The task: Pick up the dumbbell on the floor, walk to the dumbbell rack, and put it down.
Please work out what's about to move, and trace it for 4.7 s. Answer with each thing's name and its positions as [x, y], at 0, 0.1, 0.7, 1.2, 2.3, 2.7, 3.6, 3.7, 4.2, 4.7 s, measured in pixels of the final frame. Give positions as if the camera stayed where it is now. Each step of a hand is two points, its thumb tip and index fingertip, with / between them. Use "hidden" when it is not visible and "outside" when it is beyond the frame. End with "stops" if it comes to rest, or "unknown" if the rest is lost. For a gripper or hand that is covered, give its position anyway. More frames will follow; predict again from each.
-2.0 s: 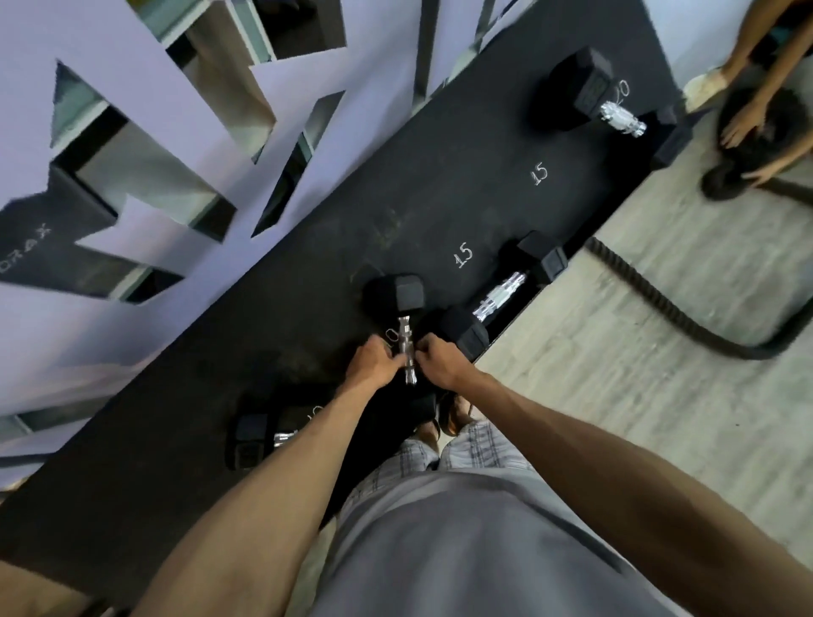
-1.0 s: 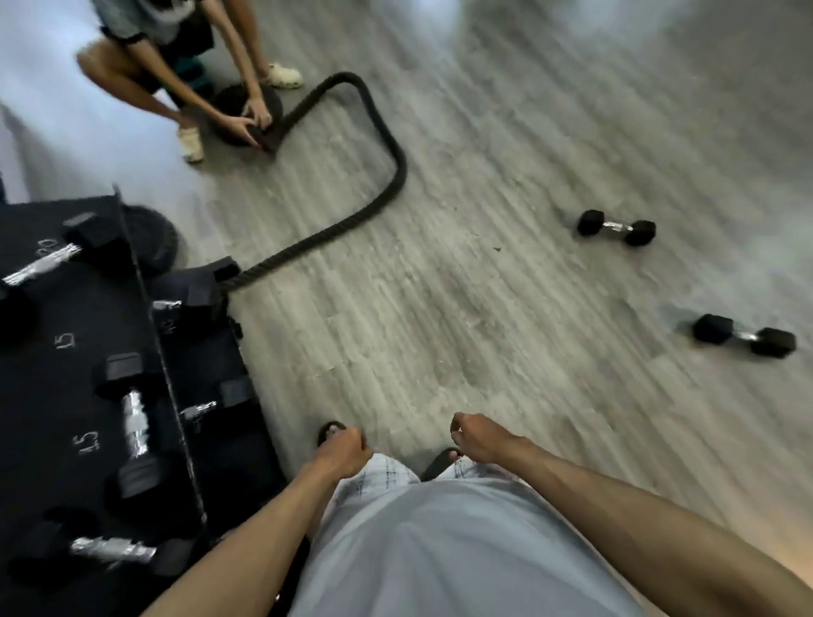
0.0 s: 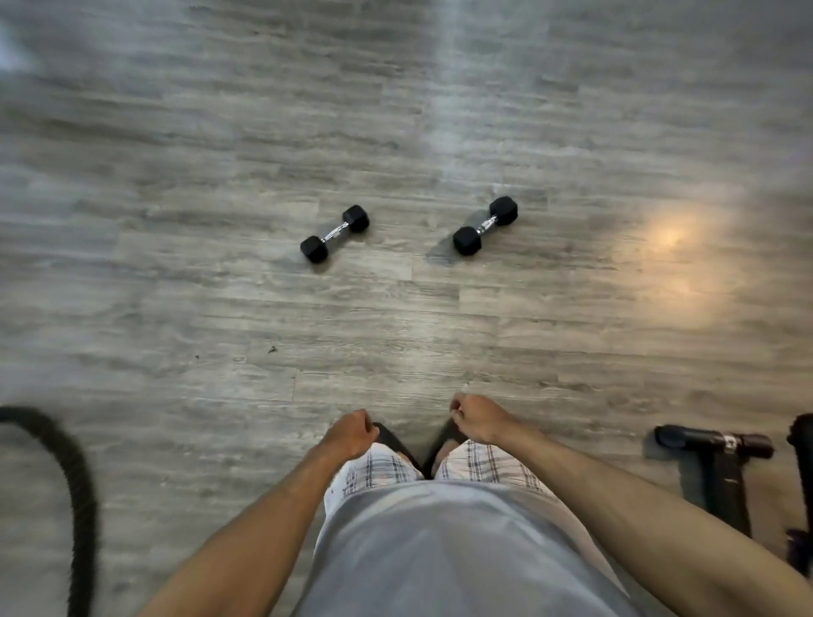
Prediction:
large black hex dumbbell: [485, 225] [485, 225] [485, 225] [485, 225] [486, 224] [483, 234] [477, 222] [475, 215] [457, 175] [402, 214]
left hand: [376, 424]/[371, 427] [382, 408]/[377, 410] [460, 263]/[453, 268] [491, 208]/[486, 213] [490, 217]/[486, 218] [492, 231]/[482, 230] [478, 214]/[474, 219] [481, 207]/[475, 212] [469, 164]/[461, 171] [414, 195]/[408, 207]
right hand: [456, 408]/[455, 410] [458, 392]/[458, 394] [529, 272]/[527, 281] [535, 214]/[534, 224] [503, 200]/[518, 202] [495, 207]/[512, 202] [490, 185]/[506, 186] [488, 175]/[504, 175] [459, 119]/[472, 113] [384, 158]/[382, 135]

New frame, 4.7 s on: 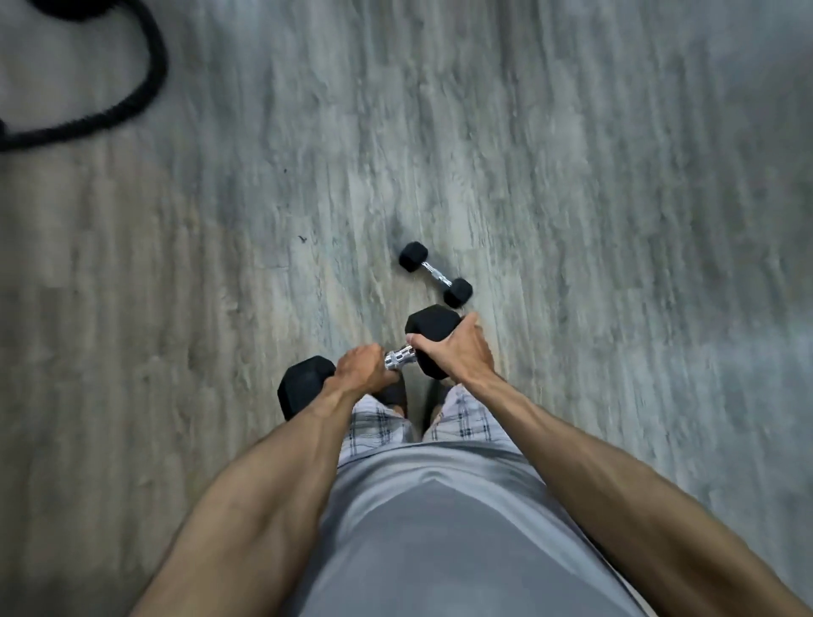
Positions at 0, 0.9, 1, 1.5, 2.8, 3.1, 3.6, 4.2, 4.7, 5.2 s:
large black hex dumbbell: [379, 364] [194, 238] [154, 235] outside outside outside outside outside outside outside
left hand: [396, 376]/[381, 371] [228, 242]/[222, 247] [196, 237]/[194, 243] [12, 225]/[6, 233] outside outside outside outside outside outside
right hand: [406, 336]/[459, 324] [166, 187]/[216, 153] [127, 187]/[173, 148] outside outside outside outside outside outside outside

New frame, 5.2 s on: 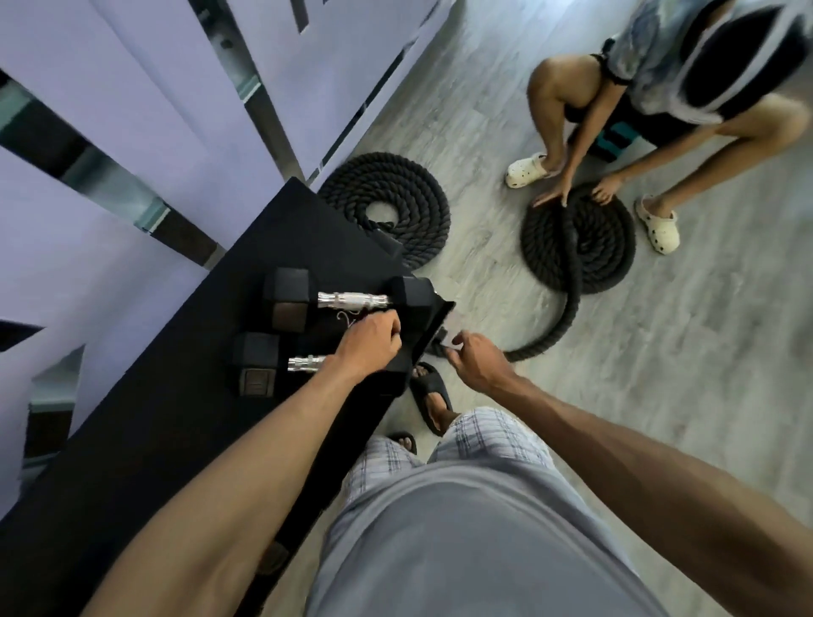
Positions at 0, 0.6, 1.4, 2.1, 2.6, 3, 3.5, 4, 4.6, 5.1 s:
left hand: [396, 335]/[396, 331] [478, 512]/[476, 511] outside outside outside outside outside outside outside outside
right hand: [449, 349]/[456, 346] [564, 599]/[561, 592] outside outside outside outside outside outside outside outside

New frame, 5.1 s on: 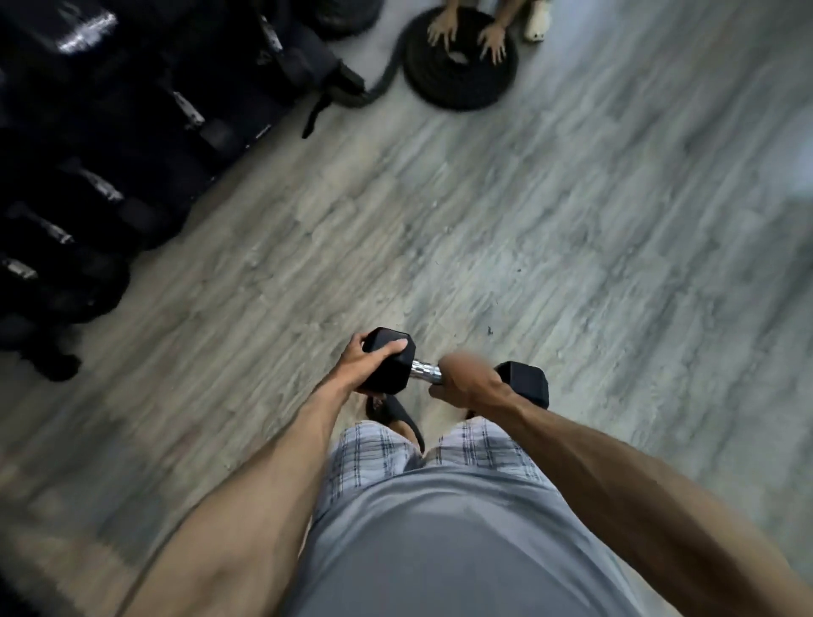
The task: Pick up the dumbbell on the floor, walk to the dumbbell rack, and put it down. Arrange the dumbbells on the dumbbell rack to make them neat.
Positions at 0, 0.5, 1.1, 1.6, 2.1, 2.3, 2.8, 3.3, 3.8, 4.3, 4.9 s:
medium black hex dumbbell: [450, 378] [350, 278] [263, 122] [185, 10] outside outside outside outside stops
medium black hex dumbbell: [85, 33] [85, 33] [85, 33] [85, 33] [85, 33] [85, 33] [85, 33] [85, 32] [85, 32] [86, 34] outside
left hand: [400, 337]/[378, 335] [286, 248]/[272, 267] [190, 86]/[181, 117] outside/[109, 7] outside outside outside outside outside/[92, 7] [104, 30]/[104, 39] outside/[65, 5]
right hand: [430, 386]/[441, 374] [337, 289]/[346, 280] [246, 130]/[258, 128] [165, 7]/[182, 11] outside outside outside outside outside outside outside

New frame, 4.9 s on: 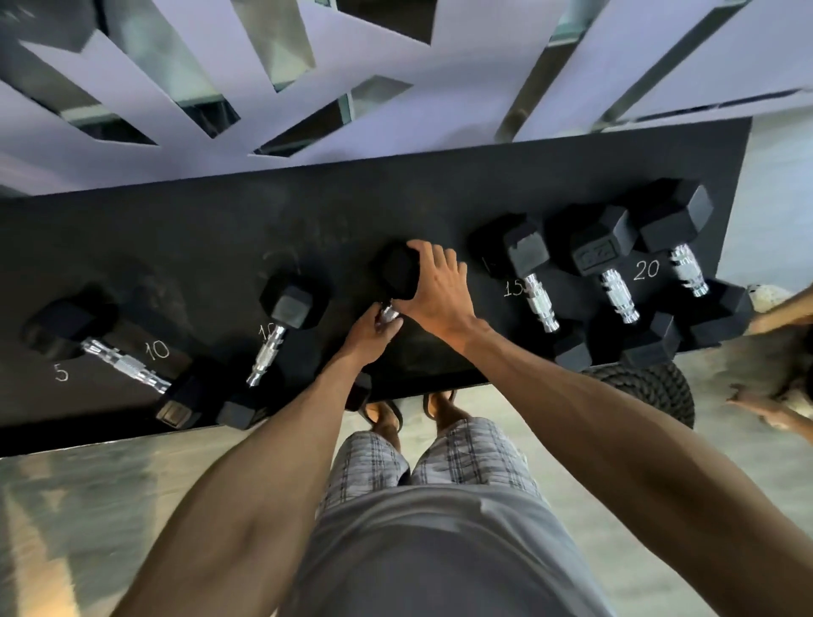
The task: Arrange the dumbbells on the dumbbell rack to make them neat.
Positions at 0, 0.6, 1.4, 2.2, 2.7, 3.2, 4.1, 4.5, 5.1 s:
medium black hex dumbbell: [540, 303] [540, 303] [540, 303] [540, 303] [540, 303] [542, 302] [529, 276] [530, 279] [544, 281]
medium black hex dumbbell: [380, 326] [387, 322] [393, 311] [392, 322] stops
left hand: [401, 320]/[393, 312] [399, 306]/[397, 297] [401, 283]/[400, 282] [399, 336]/[390, 335] [531, 299]/[525, 308] [538, 280]/[532, 287] [528, 252]/[513, 256] [527, 274]/[516, 291] [619, 279]/[604, 286]
right hand: [393, 305]/[412, 249] [377, 285]/[403, 229] [384, 328]/[395, 325] [418, 346]/[425, 336] [550, 325]/[561, 317] [545, 319]/[550, 309] [523, 297]/[529, 293] [540, 303]/[542, 301] [679, 271]/[684, 266]

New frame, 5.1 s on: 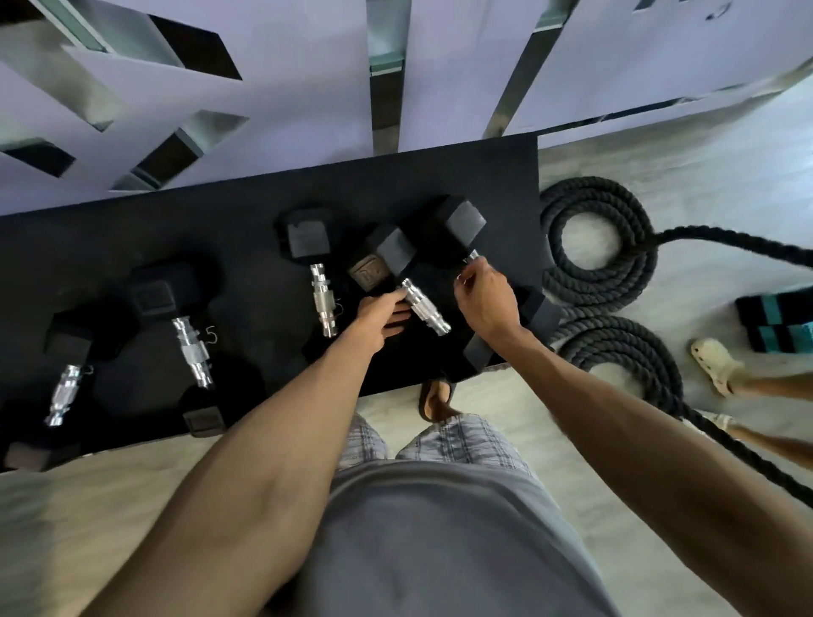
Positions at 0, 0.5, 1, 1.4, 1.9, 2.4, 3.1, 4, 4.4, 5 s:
large black hex dumbbell: [489, 272] [487, 274] [513, 278] [528, 278] [538, 283] [540, 284] [541, 283] [524, 285] stops
left hand: [415, 292]/[413, 300] [419, 278]/[410, 284] [419, 280]/[414, 286] [423, 277]/[421, 289] [429, 283]/[422, 286] [443, 272]/[442, 273] [423, 274]/[423, 287] [420, 283]/[422, 287] [432, 272]/[424, 282] [426, 274]/[420, 278]
right hand: [463, 281]/[471, 276] [461, 268]/[470, 271] [496, 254]/[499, 268] [511, 253]/[514, 271] [519, 259]/[531, 274] [524, 260]/[530, 274] [518, 260]/[529, 271] [499, 258]/[512, 268] [518, 263]/[535, 265] [403, 321]/[407, 316]

